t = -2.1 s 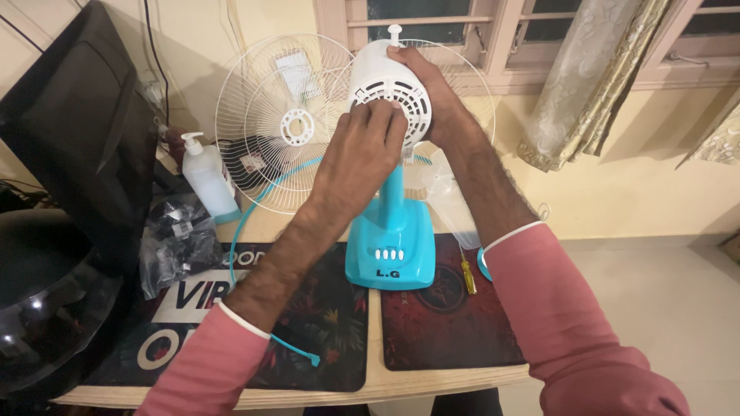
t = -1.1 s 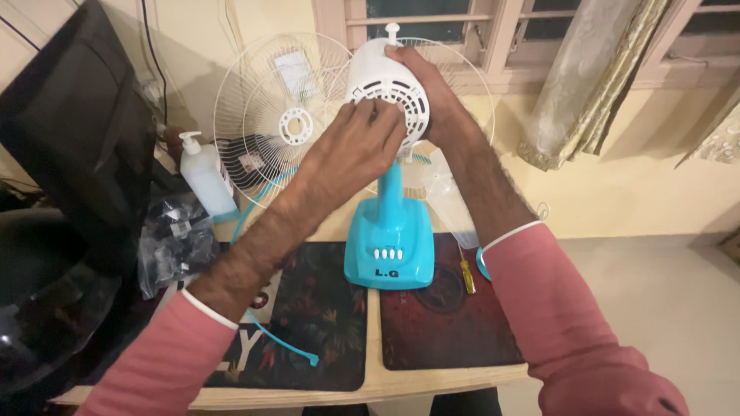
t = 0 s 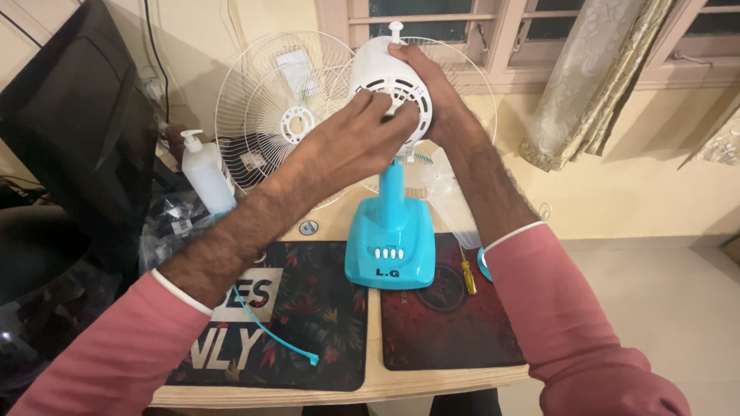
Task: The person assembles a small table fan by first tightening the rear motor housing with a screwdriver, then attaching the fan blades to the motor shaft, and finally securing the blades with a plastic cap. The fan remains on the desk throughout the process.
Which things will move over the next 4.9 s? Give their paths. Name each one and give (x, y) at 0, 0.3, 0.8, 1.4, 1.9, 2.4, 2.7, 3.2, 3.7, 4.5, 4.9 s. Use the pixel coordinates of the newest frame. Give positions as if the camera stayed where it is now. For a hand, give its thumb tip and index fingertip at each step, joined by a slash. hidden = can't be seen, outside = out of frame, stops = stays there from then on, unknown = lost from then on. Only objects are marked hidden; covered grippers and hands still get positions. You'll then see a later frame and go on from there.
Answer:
left hand: (375, 139)/(394, 116) (378, 136)/(399, 117) (375, 150)/(378, 104) (412, 136)/(384, 115) (407, 138)/(386, 101) (400, 136)/(389, 100) (376, 128)/(385, 99) (373, 130)/(386, 99) (375, 138)/(387, 107) (413, 133)/(375, 96) (407, 138)/(381, 101)

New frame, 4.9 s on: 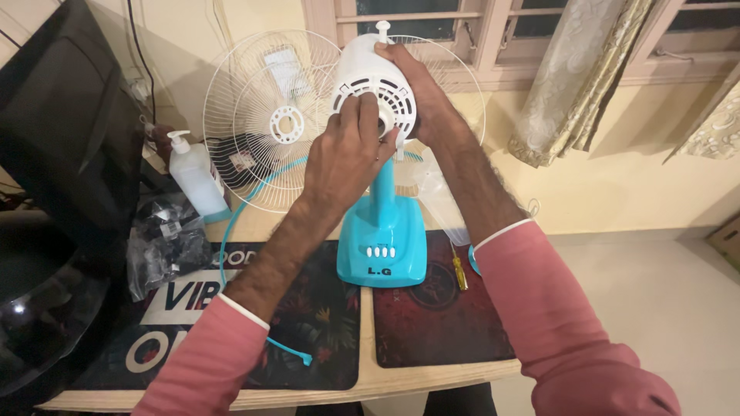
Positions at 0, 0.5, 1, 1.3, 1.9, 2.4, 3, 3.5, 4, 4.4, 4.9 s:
left hand: (395, 136)/(368, 99) (389, 138)/(373, 103) (359, 123)/(368, 103) (361, 125)/(369, 111) (396, 145)/(361, 117) (393, 134)/(371, 123) (391, 135)/(371, 116) (400, 132)/(347, 110) (396, 130)/(352, 113) (393, 133)/(350, 107) (390, 138)/(353, 109)

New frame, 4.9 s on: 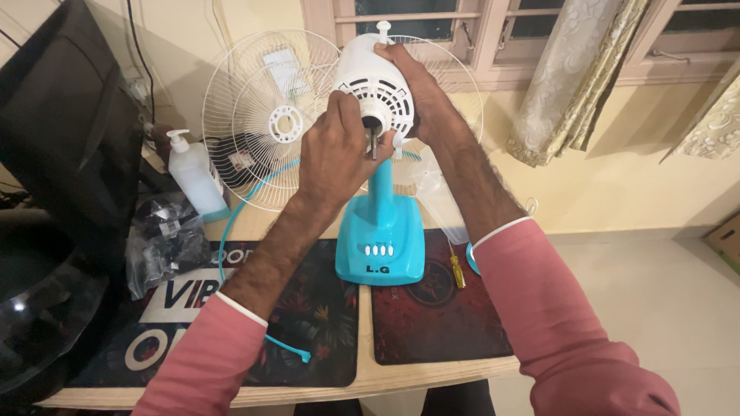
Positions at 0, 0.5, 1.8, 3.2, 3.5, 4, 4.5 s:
teal and white table fan body: (382, 170) (383, 168) (379, 160) (378, 156) (381, 161) (385, 159) (360, 165)
translucent three-blade fan propeller: (432, 191) (432, 191) (432, 191) (457, 142) (508, 89) (395, 36) (288, 143)
left hand: (390, 136)/(352, 106) (373, 146)/(336, 88) (360, 122)/(320, 69) (365, 121)/(325, 68) (368, 128)/(331, 73) (362, 142)/(325, 84) (298, 206)/(305, 173)
right hand: (382, 45)/(363, 68) (396, 35)/(359, 64) (370, 185)/(376, 148) (466, 155)/(466, 142) (498, 133)/(513, 109) (427, 86)/(438, 55) (369, 190)/(374, 174)

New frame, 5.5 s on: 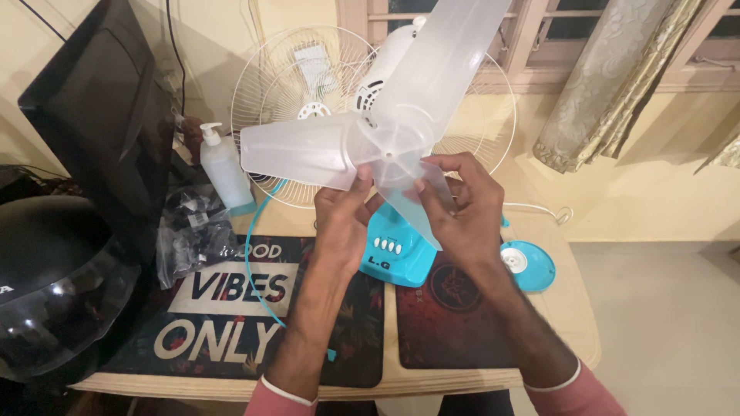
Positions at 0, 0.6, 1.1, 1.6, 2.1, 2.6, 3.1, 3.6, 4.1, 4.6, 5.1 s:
teal and white table fan body: (397, 171) (398, 170) (409, 167) (415, 165) (413, 164) (413, 165) (414, 168) (416, 165) (413, 168) (417, 169) (420, 172)
translucent three-blade fan propeller: (388, 150) (385, 147) (412, 145) (420, 141) (414, 135) (412, 132) (416, 132) (421, 117) (415, 123) (420, 119) (423, 126)
left hand: (364, 171)/(372, 155) (379, 164)/(381, 153) (405, 166)/(400, 150) (409, 162)/(401, 144) (412, 152)/(391, 131) (404, 146)/(388, 125) (411, 141)/(389, 110) (415, 127)/(398, 78) (405, 128)/(397, 99) (412, 123)/(402, 91) (406, 141)/(393, 109)
right hand: (420, 182)/(426, 162) (413, 166)/(438, 126) (406, 151)/(403, 135) (419, 162)/(419, 143) (411, 165)/(413, 143) (401, 161)/(405, 132) (404, 156)/(407, 132) (398, 170)/(408, 123) (408, 161)/(421, 115) (403, 154)/(450, 79) (486, 95)/(473, 32)

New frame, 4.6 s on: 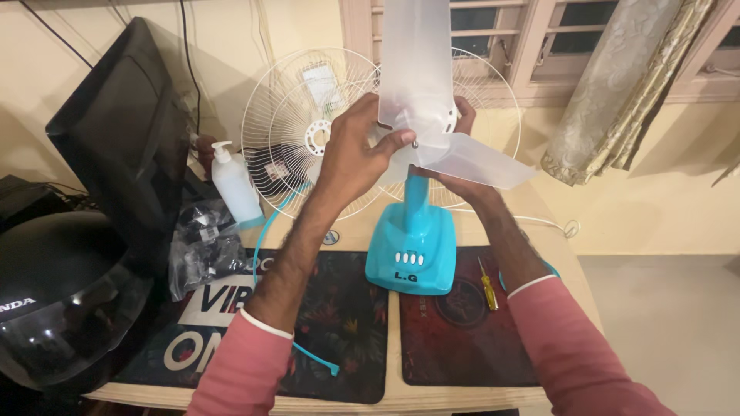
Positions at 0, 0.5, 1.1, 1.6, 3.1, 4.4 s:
teal and white table fan body: (417, 180) (421, 184) (418, 178) (417, 176) (427, 166) (431, 166)
translucent three-blade fan propeller: (419, 133) (422, 140) (416, 131) (401, 121) (371, 116) (363, 119)
left hand: (412, 136)/(403, 106) (407, 154)/(394, 123) (398, 138)/(393, 110) (379, 125)/(378, 107) (350, 103)/(346, 108) (363, 124)/(366, 123)
right hand: (407, 166)/(452, 93) (485, 109)/(474, 49) (446, 139)/(439, 61) (432, 128)/(443, 59) (408, 155)/(426, 143) (411, 157)/(428, 137)

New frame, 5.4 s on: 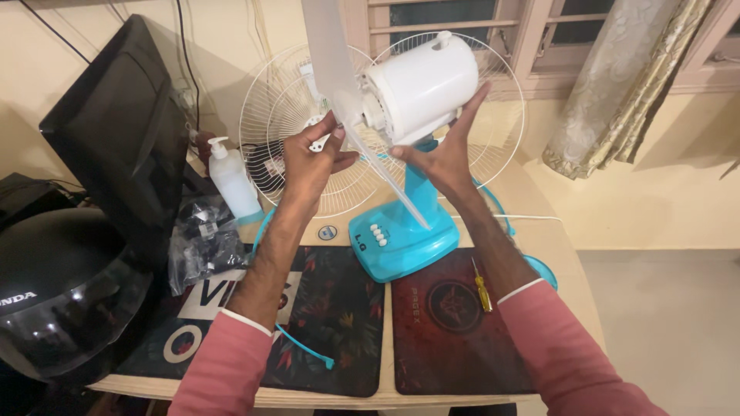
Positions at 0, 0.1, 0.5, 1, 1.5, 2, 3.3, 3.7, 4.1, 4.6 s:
left hand: (341, 131)/(339, 113) (340, 129)/(339, 112) (350, 147)/(320, 104) (377, 162)/(340, 109) (356, 131)/(366, 150) (335, 117)/(368, 153) (340, 131)/(360, 144) (344, 131)/(361, 149) (348, 133)/(363, 144) (340, 133)/(367, 144)
right hand: (391, 148)/(489, 84) (394, 135)/(493, 76) (381, 141)/(487, 72) (386, 141)/(483, 81) (385, 146)/(473, 89) (386, 147)/(470, 91) (363, 127)/(363, 93) (370, 125)/(363, 106) (372, 123)/(361, 107) (370, 121)/(368, 114)

